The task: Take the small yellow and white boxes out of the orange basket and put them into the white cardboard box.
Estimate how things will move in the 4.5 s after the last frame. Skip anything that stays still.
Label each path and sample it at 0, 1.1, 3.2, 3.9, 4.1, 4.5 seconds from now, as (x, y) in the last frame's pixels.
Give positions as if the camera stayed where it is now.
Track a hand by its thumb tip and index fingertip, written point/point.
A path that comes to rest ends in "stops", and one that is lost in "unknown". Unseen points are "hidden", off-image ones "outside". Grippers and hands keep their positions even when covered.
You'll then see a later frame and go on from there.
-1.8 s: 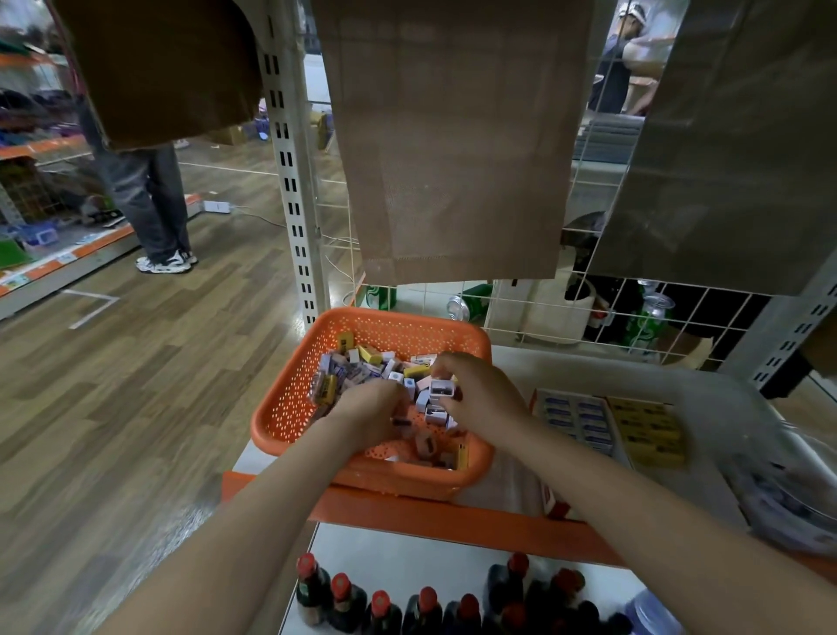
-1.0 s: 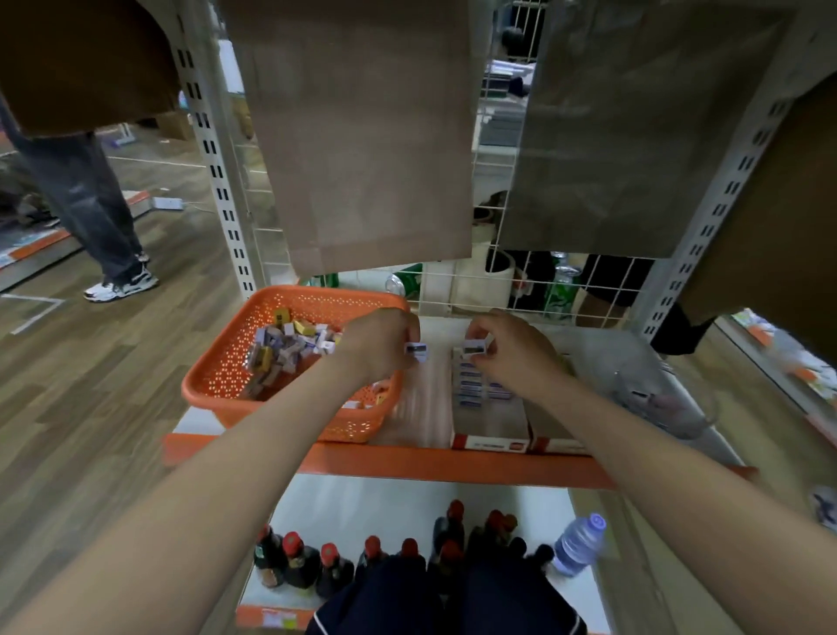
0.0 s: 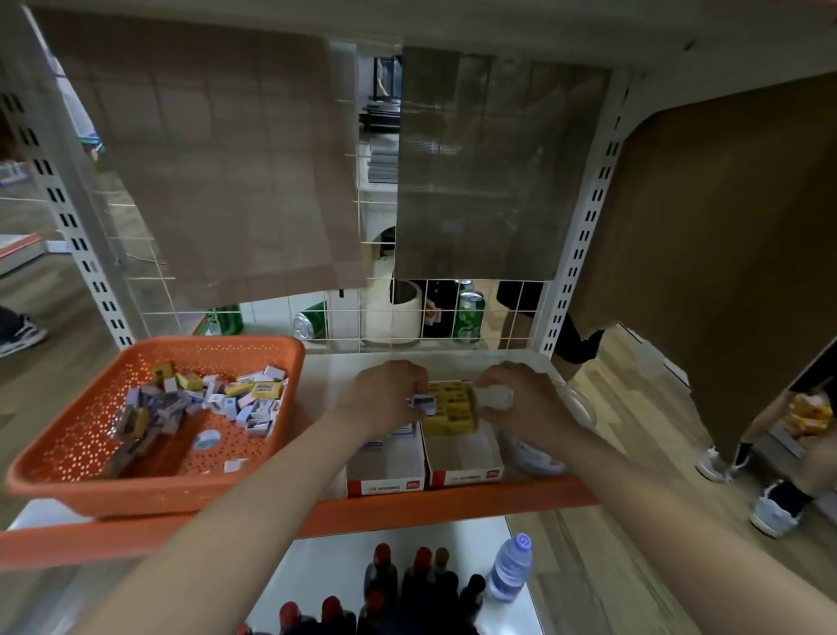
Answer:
small white box with dark label: (493, 397) (555, 405) hidden hidden hidden hidden
small white and blue box: (422, 402) (395, 410) hidden hidden hidden hidden
small white box with dark label: hidden hidden (229, 422) (431, 385) (515, 394) (564, 410)
small yellow box: hidden hidden hidden (350, 387) (400, 396) (427, 397)
left hand: (426, 402)/(425, 387) (397, 415)/(399, 399) (153, 432)/(148, 430) (358, 384)/(352, 381) (412, 391)/(406, 387) (437, 394)/(428, 386)
right hand: (478, 406)/(474, 384) (543, 408)/(544, 388) (236, 419)/(218, 411) (435, 392)/(430, 380) (522, 405)/(517, 392) (563, 423)/(552, 397)

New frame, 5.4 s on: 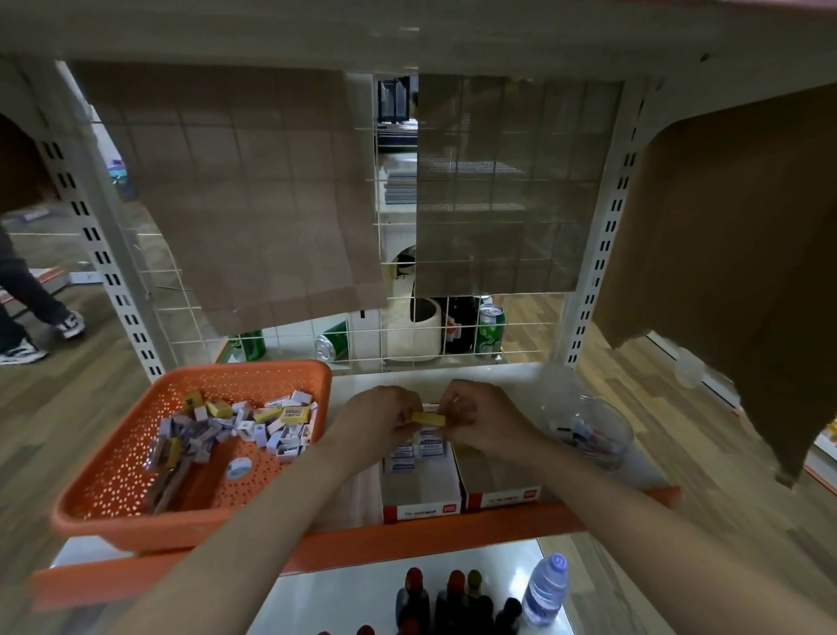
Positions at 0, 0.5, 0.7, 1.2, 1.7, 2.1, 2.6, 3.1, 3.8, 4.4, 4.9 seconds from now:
small yellow box: (428, 419) (464, 427) (496, 431) (497, 429) (495, 427) (494, 428) hidden hidden hidden hidden hidden
left hand: (421, 416)/(421, 412) (416, 429)/(422, 404) (404, 429)/(411, 408) (414, 430)/(422, 410) (404, 430)/(412, 409) (402, 431)/(412, 408) (386, 417)/(395, 401) (211, 426)/(223, 410) (164, 451)/(177, 439) (187, 474)/(203, 468) (240, 492)/(246, 485)
right hand: (435, 437)/(442, 418) (470, 436)/(463, 418) (501, 439)/(498, 428) (509, 432)/(496, 421) (505, 429)/(492, 412) (502, 425)/(490, 412) (484, 413)/(465, 398) (281, 427)/(264, 415) (247, 498)/(260, 491) (259, 476)/(265, 465) (267, 450)/(271, 435)

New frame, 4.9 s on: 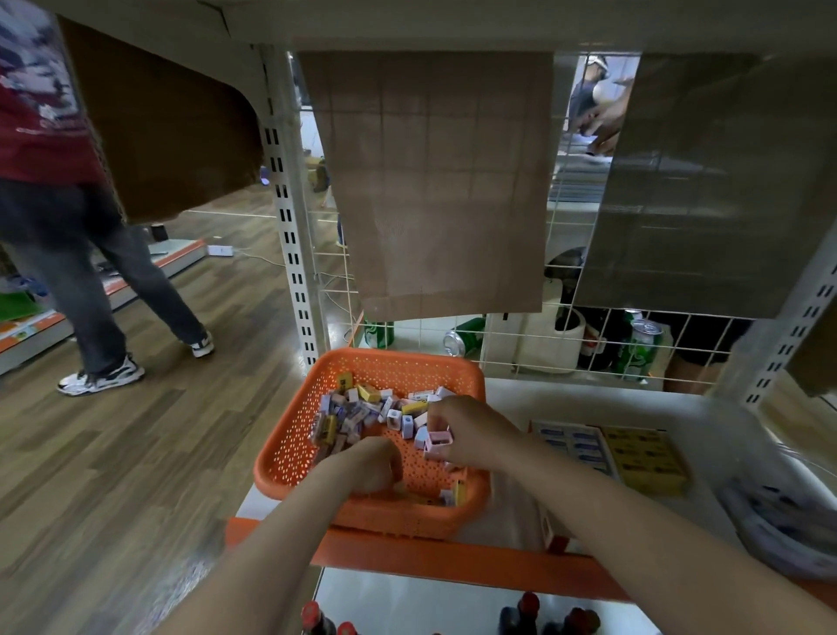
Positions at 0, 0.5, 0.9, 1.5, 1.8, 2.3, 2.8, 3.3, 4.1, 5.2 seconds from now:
small pink and white box: (438, 440) (448, 424) (535, 414) (813, 478) (813, 491) hidden hidden hidden hidden hidden
small white box: hidden (401, 426) (463, 413) (620, 441) (631, 441) (645, 431) (643, 443) (779, 465) hidden hidden
left hand: (395, 483)/(396, 475) (400, 426)/(405, 403) (462, 413)/(472, 401) (619, 441)/(627, 427) (632, 441)/(636, 430) (668, 441)/(660, 416) (652, 453)/(644, 433) (604, 453)/(606, 425) (568, 432)/(573, 410) (343, 440)/(361, 428)
right hand: (428, 447)/(431, 432) (449, 429)/(439, 415) (535, 422)/(526, 413) (804, 482)/(795, 472) (812, 503)/(793, 474) (646, 464)/(647, 444) (641, 462)/(647, 443) (781, 479)/(773, 461) (717, 446)/(707, 430) (424, 486)/(422, 483)

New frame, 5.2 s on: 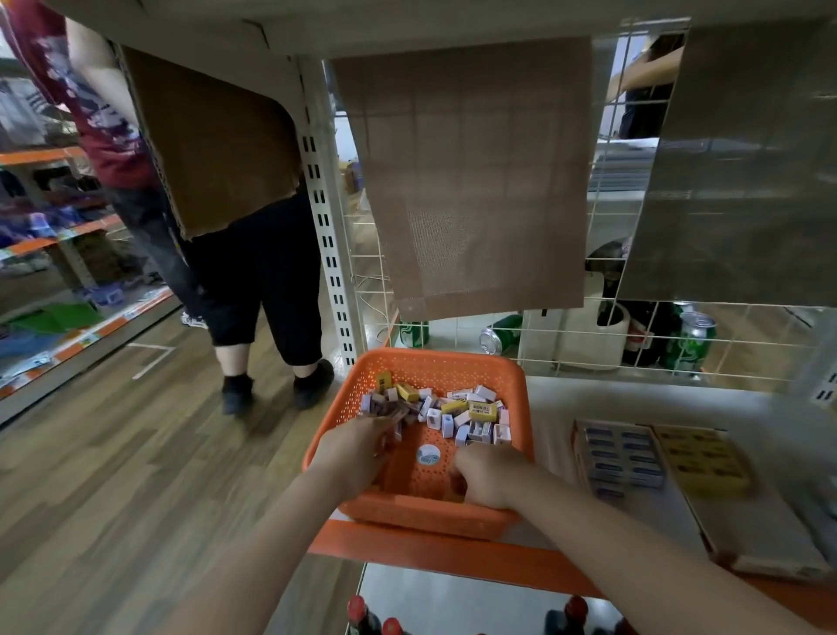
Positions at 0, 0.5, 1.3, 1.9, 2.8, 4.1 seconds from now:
small yellow box: hidden (449, 446) (462, 427) (534, 403) (743, 449) hidden
small yellow box: hidden hidden hidden (476, 432) (601, 453) (600, 465)
left hand: (385, 438)/(402, 427) (379, 454)/(380, 442) (397, 479)/(402, 469) (465, 444)/(470, 426) (587, 467)/(593, 448) (596, 471)/(597, 451)
right hand: (467, 484)/(464, 482) (445, 451)/(445, 440) (452, 441)/(447, 416) (524, 420)/(528, 400) (742, 468)/(735, 442) (695, 499)/(683, 497)

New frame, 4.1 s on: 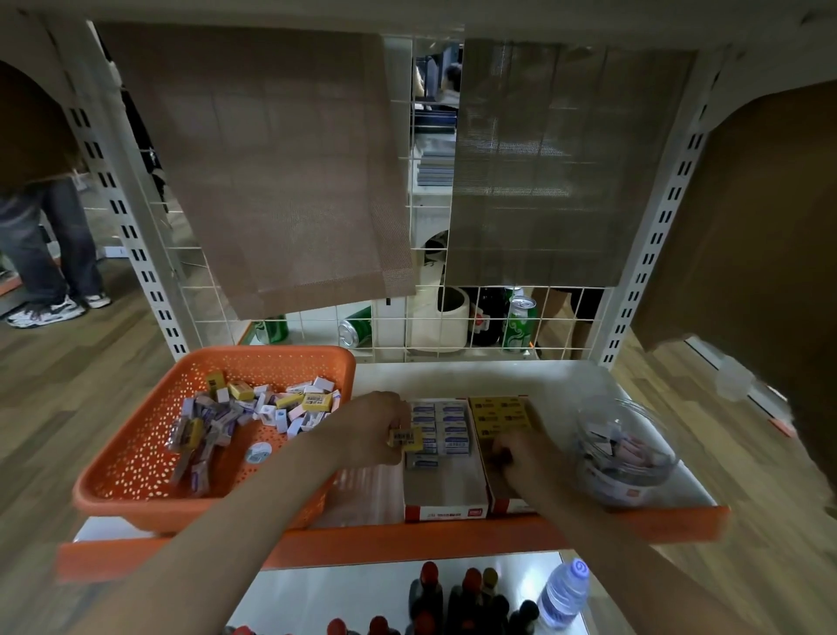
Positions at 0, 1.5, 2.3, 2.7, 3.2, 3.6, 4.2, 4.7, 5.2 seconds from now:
small yellow box: (408, 440) (500, 451) hidden hidden hidden hidden hidden hidden hidden
small white and blue box: hidden hidden hidden hidden hidden hidden (283, 405) (298, 396) (385, 389)
left hand: (403, 446)/(407, 428) (422, 442)/(435, 411) (389, 412)/(399, 392) (277, 407)/(288, 392) (174, 421)/(197, 403) (167, 423)/(183, 422) (201, 424)/(201, 424) (208, 437)/(215, 421) (297, 410)/(307, 400)
right hand: (497, 458)/(488, 458) (505, 458)/(494, 437) (457, 416)/(454, 409) (327, 410)/(319, 401) (201, 462)/(209, 455) (194, 464)/(204, 449) (275, 415)/(281, 398) (294, 409)/(294, 392) (383, 403)/(383, 387)

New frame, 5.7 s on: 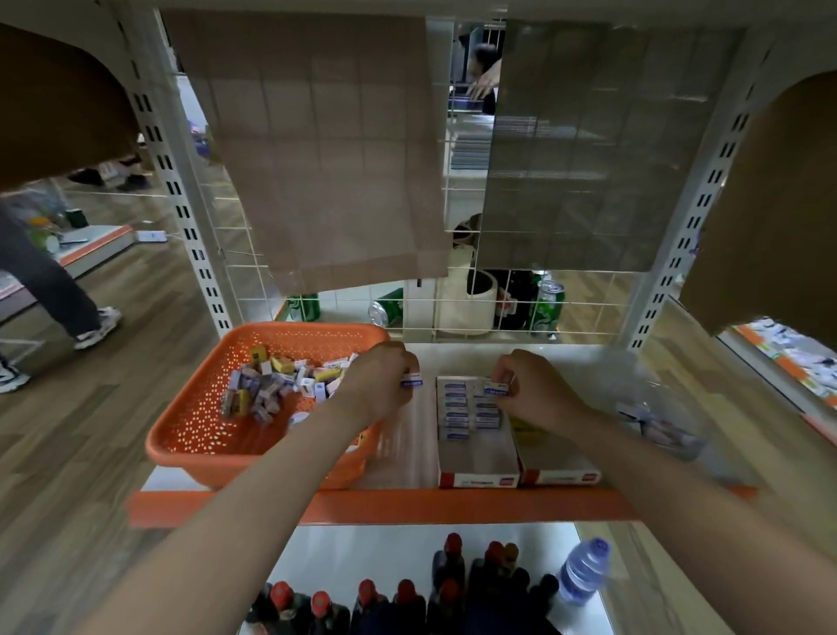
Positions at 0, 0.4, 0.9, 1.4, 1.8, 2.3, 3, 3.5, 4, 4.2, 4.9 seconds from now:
small white and blue box: (496, 388) (463, 430) (458, 418) hidden hidden hidden hidden hidden hidden hidden hidden
small white and blue box: (412, 381) (410, 384) (412, 388) (448, 397) (465, 423) (463, 418) hidden hidden hidden hidden hidden
small yellow box: hidden hidden hidden hidden hidden hidden (346, 376) (334, 377) (322, 379) (321, 382) (393, 361)
left hand: (407, 380)/(419, 366) (408, 381)/(417, 363) (410, 385)/(421, 370) (432, 393)/(441, 347) (382, 379)/(393, 345) (355, 381)/(369, 356) (266, 381)/(281, 361) (249, 393)/(267, 367) (281, 376)/(269, 378) (268, 384)/(272, 381) (327, 356)/(329, 346)
right hand: (495, 401)/(495, 386) (467, 428)/(461, 423) (443, 420)/(447, 407) (451, 405)/(451, 393) (466, 427)/(462, 417) (456, 421)/(454, 407) (345, 373)/(341, 365) (352, 373)/(344, 377) (326, 389)/(314, 372) (328, 391)/(320, 373) (395, 374)/(396, 357)

